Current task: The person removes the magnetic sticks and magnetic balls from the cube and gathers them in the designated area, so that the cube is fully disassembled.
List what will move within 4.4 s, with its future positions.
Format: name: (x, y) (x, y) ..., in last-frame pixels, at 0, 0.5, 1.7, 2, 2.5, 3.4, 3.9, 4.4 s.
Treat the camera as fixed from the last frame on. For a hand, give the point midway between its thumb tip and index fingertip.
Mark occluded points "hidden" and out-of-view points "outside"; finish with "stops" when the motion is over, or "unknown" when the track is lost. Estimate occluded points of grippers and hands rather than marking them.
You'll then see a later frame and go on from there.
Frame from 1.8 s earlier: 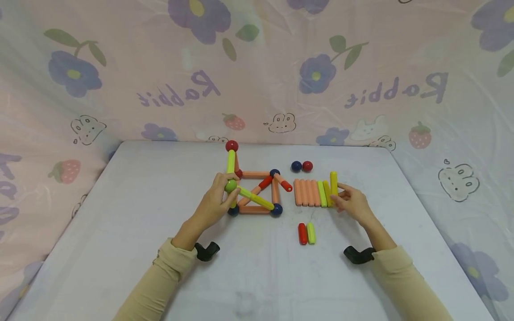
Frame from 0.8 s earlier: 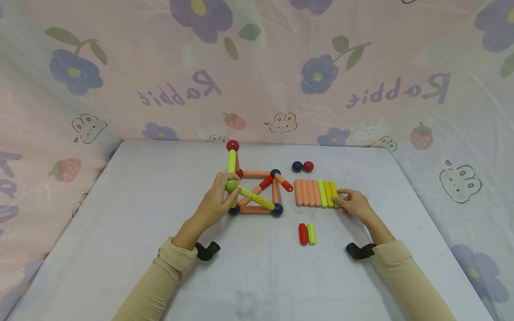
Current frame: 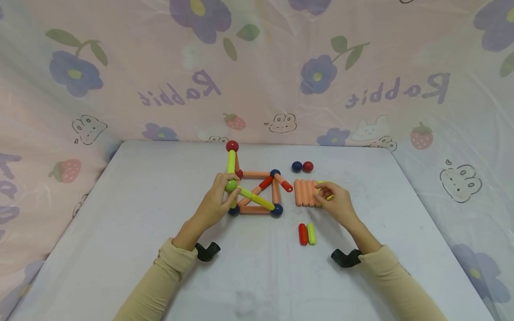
short red magnetic stick: (287, 186) (287, 186) (294, 187) (298, 198) (311, 211) (319, 232) stops
right hand: (318, 192) (296, 188) (292, 190) (297, 202) (310, 215) (319, 229) (317, 231) (315, 221)

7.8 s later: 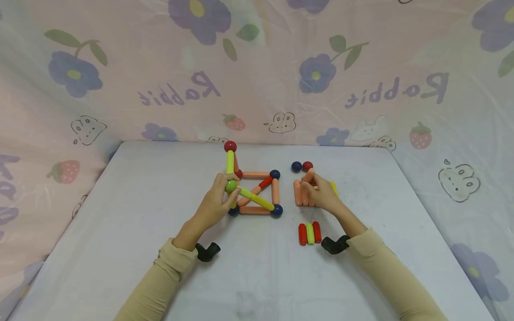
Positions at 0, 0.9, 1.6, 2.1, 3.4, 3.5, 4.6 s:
long pink magnetic stick: (307, 177) (344, 188) (342, 195) stops
green magnetic ball: (230, 186) (230, 186) (230, 186) (230, 186) (229, 185) (229, 185) (255, 199)
long lime magnetic stick: (230, 163) (230, 163) (230, 163) (230, 163) (230, 165) (230, 165) (234, 184)
long yellow magnetic stick: (233, 203) (233, 203) (233, 203) (233, 203) (231, 201) (231, 201) (255, 213)
left hand: (240, 186) (241, 186) (230, 171) (220, 150) (231, 142) (230, 142) (217, 171)
right hand: (305, 181) (347, 191) (345, 195) (344, 193) (230, 186) (230, 186) (254, 199)

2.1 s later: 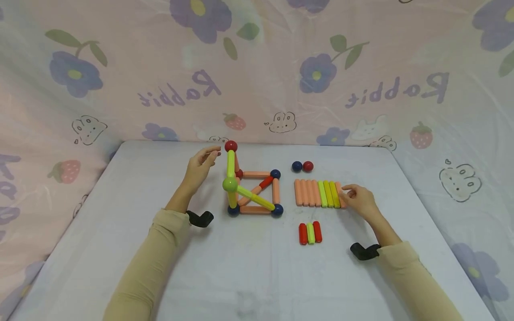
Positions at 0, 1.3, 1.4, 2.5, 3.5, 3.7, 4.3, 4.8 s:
green magnetic ball: (230, 185) (230, 184) (230, 185) (256, 198) (289, 187) (288, 187) (292, 186) (295, 185)
long lime magnetic stick: (230, 164) (231, 165) (230, 165) (235, 184) (263, 189) (262, 188) stops
long yellow magnetic stick: (232, 200) (232, 201) (231, 201) (255, 213) (283, 201) stops
short lime magnetic stick: (244, 192) hidden hidden hidden hidden hidden (281, 180) (281, 180)
left hand: (220, 150) (232, 141) (231, 142) (217, 171) (248, 194) (248, 191) stops
right hand: (344, 192) (231, 186) (231, 186) (255, 199) (283, 186) (283, 187) (288, 183) (291, 182)

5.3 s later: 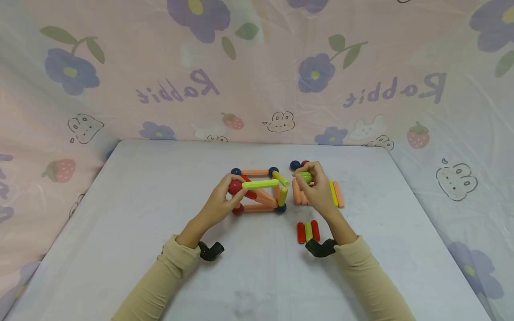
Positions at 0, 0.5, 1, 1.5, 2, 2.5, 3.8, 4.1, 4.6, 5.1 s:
green magnetic ball: (305, 177) (318, 166) stops
long lime magnetic stick: (261, 184) (260, 184) (260, 184) (260, 185) (261, 184) (256, 184) (244, 184) (244, 184) (272, 181) (305, 182)
right hand: (302, 174) (318, 164) (322, 163) (321, 165) (322, 164) (321, 161) (243, 187) (244, 187) (265, 182) (299, 181)

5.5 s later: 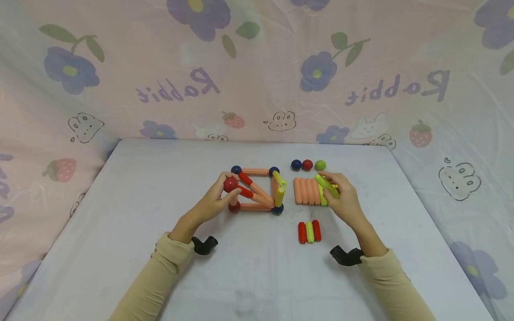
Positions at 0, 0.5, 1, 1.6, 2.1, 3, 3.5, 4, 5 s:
long lime magnetic stick: (327, 185) (345, 186) (350, 192) stops
long yellow magnetic stick: (279, 196) (279, 196) (279, 196) (279, 196) (279, 196) (279, 196) (281, 197) (285, 199) (320, 190)
right hand: (325, 181) (344, 181) (350, 184) (349, 185) (342, 188) (284, 202) (279, 206) (282, 205) (318, 202)

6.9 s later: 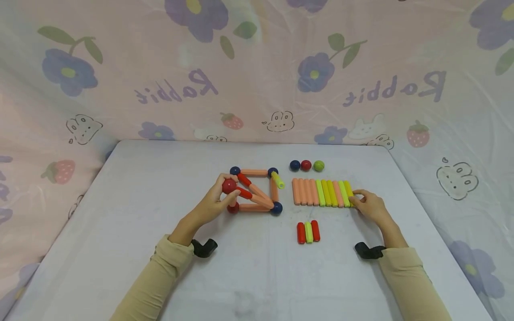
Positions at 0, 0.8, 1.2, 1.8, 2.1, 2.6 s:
right hand: (356, 196) (331, 193) (302, 192) (280, 185) (281, 184) (285, 183)

